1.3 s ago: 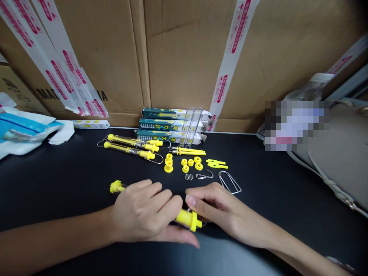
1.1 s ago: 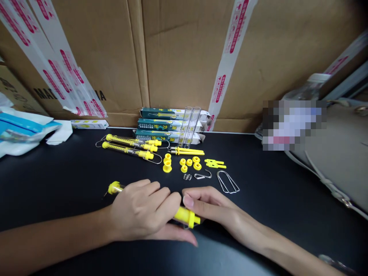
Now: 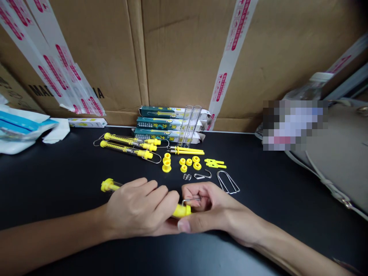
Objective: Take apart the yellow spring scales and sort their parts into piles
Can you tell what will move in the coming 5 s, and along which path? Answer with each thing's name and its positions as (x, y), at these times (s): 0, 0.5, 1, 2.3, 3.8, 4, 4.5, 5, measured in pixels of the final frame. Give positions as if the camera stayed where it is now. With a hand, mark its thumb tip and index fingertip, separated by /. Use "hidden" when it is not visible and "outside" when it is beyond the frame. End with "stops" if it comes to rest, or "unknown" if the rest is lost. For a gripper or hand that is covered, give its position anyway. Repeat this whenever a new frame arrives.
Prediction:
yellow spring scale rod with spring and hook: (145, 199) (151, 232) (148, 205) (146, 181) stops
clear plastic tube: hidden (149, 232) (147, 205) hidden hidden hidden hidden hidden
U-shaped metal handle: (192, 201) (204, 170) (206, 163) (233, 182) (233, 184) (233, 183) (231, 183) (229, 182)
yellow flanged end cap: (183, 212) (198, 266) (187, 219) (173, 183) stops
left hand: (186, 214)/(165, 204) (190, 242)/(171, 227) (193, 222)/(164, 213) (180, 190)/(159, 185) stops
right hand: (186, 247)/(202, 210) (196, 192)/(219, 180) (211, 158)/(213, 171) (230, 168)/(229, 178) (226, 175)/(216, 173) (226, 175)/(219, 170) (231, 193)/(232, 173) (217, 181)/(234, 183)

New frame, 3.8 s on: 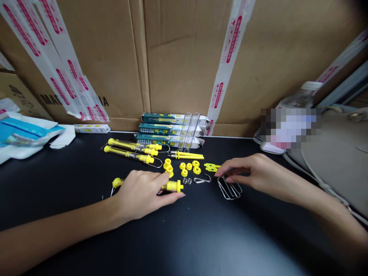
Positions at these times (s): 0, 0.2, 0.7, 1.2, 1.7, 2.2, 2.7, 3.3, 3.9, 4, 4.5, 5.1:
yellow flanged end cap: (174, 186) (174, 186) (175, 186) (174, 186) (174, 186) (175, 187) (181, 187) (186, 187) (190, 186) (191, 185) (198, 178) (195, 187)
left hand: (180, 193)/(162, 188) (180, 192)/(162, 188) (179, 192)/(161, 188) (180, 192)/(160, 189) (179, 193)/(161, 189) (182, 196)/(163, 188) (180, 193)/(178, 180) (165, 175)/(164, 179) (178, 189)/(180, 181) (178, 189)/(181, 181) (177, 187)/(181, 181) (177, 187)/(179, 183)
right hand: (225, 179)/(215, 177) (225, 179)/(218, 175) (231, 197)/(231, 178) (217, 185)/(234, 187) (215, 180)/(232, 189) (190, 185)/(188, 176) (180, 193)/(180, 187) (185, 192)/(184, 186) (190, 187)/(185, 181) (191, 185)/(185, 180) (200, 175)/(191, 170) (196, 189)/(186, 182)

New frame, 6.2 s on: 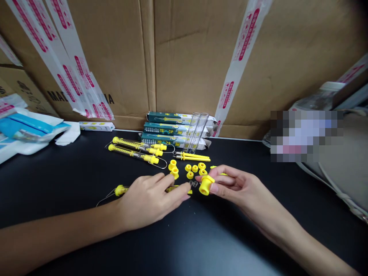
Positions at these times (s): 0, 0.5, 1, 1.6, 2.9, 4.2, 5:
yellow flanged end cap: (206, 185) (204, 182) (200, 185) (202, 186) (197, 187) (226, 194) (232, 172)
small metal spring: hidden hidden hidden hidden (190, 196) (200, 189) (193, 187)
left hand: (185, 194)/(186, 188) (188, 199)/(190, 185) (186, 197)/(195, 190) (185, 198)/(190, 197) (183, 199)/(187, 196) (186, 198)/(185, 190) (186, 199)/(188, 190)
right hand: (206, 188)/(209, 181) (207, 181)/(202, 171) (201, 189)/(194, 176) (203, 188)/(198, 176) (199, 188)/(195, 178) (206, 192)/(199, 189) (221, 174)/(220, 171)

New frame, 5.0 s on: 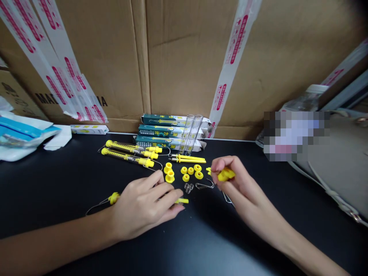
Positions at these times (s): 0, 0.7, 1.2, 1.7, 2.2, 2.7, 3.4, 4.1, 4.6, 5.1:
yellow spring scale rod with spring and hook: (149, 199) (150, 202) (149, 203) (148, 203) (146, 206) (139, 218) (138, 214) stops
clear plastic tube: hidden hidden hidden (149, 203) (147, 206) (141, 218) (139, 214) stops
yellow flanged end cap: (226, 175) (211, 170) (177, 164) (174, 167) stops
yellow spring scale: (128, 157) (128, 157) (128, 157) (128, 157) (128, 157) (128, 157) (127, 150) (134, 137) (129, 141) (133, 146)
left hand: (181, 203)/(183, 194) (181, 208)/(188, 204) (181, 207)/(184, 201) (182, 208)/(175, 199) (179, 214)/(174, 205) (142, 169)/(151, 150) (138, 158)/(148, 147) (151, 139)/(155, 132) (146, 141)/(154, 133) (151, 150)/(161, 144)
right hand: (216, 176)/(214, 174) (206, 172)/(206, 158) (181, 165)/(169, 156) (178, 167)/(166, 161) (183, 167)/(167, 162) (163, 233)/(159, 204) (161, 226)/(152, 211) stops

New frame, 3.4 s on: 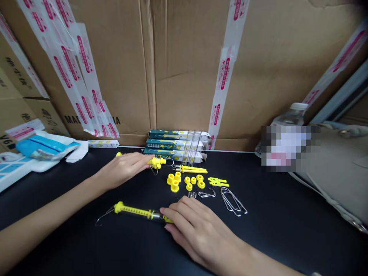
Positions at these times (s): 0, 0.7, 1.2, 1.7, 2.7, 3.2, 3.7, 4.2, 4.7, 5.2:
yellow spring scale rod with spring and hook: (149, 215) (150, 214) (149, 213) (150, 213) (150, 219) (150, 219) (150, 219) (169, 203) (186, 191) (193, 172)
clear plastic tube: (151, 215) (151, 214) (150, 213) (151, 213) (151, 219) (151, 219) (151, 219) (170, 202) (186, 191) (194, 170)
yellow spring scale: (139, 160) (144, 150) (141, 153) (144, 157) stops
left hand: (148, 167)/(156, 158) (158, 151)/(162, 145) (154, 153)/(161, 146) (159, 160)/(167, 155) (178, 193)/(187, 168) (176, 189)/(186, 175) (171, 188)/(182, 171) (175, 191)/(181, 189) (179, 202)/(176, 201) (186, 183)/(193, 197)
right hand: (169, 226)/(161, 213) (169, 226)/(161, 213) (169, 225)/(160, 213) (168, 226)/(160, 213) (169, 232)/(162, 217) (169, 231)/(162, 217) (169, 232)/(161, 217) (190, 209)/(184, 195) (206, 194)/(209, 180) (209, 187)/(205, 169)

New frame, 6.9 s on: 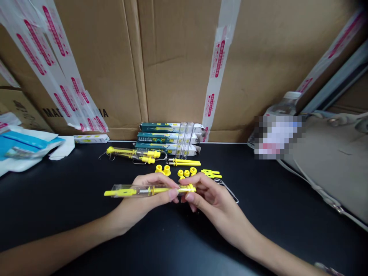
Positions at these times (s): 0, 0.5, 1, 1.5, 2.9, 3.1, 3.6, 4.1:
yellow spring scale rod with spring and hook: (151, 190) (146, 193) (144, 191) (146, 189) (169, 200) (178, 194) (170, 212) (168, 219)
clear plastic tube: (149, 190) (144, 193) (142, 189) (144, 188) (137, 181) (120, 162) (151, 130) (169, 139)
left hand: (179, 192)/(176, 191) (178, 190)/(173, 197) (175, 188)/(165, 198) (173, 187)/(159, 195) (149, 160)/(150, 189) (133, 145)/(135, 172) (167, 135)/(159, 137) (178, 148)/(171, 137)
right hand: (184, 192)/(180, 187) (178, 202)/(178, 199) (174, 204)/(176, 206) (172, 209)/(178, 214) (178, 209)/(169, 208) (188, 198)/(177, 201) (182, 214)/(169, 217) (180, 221)/(169, 226)

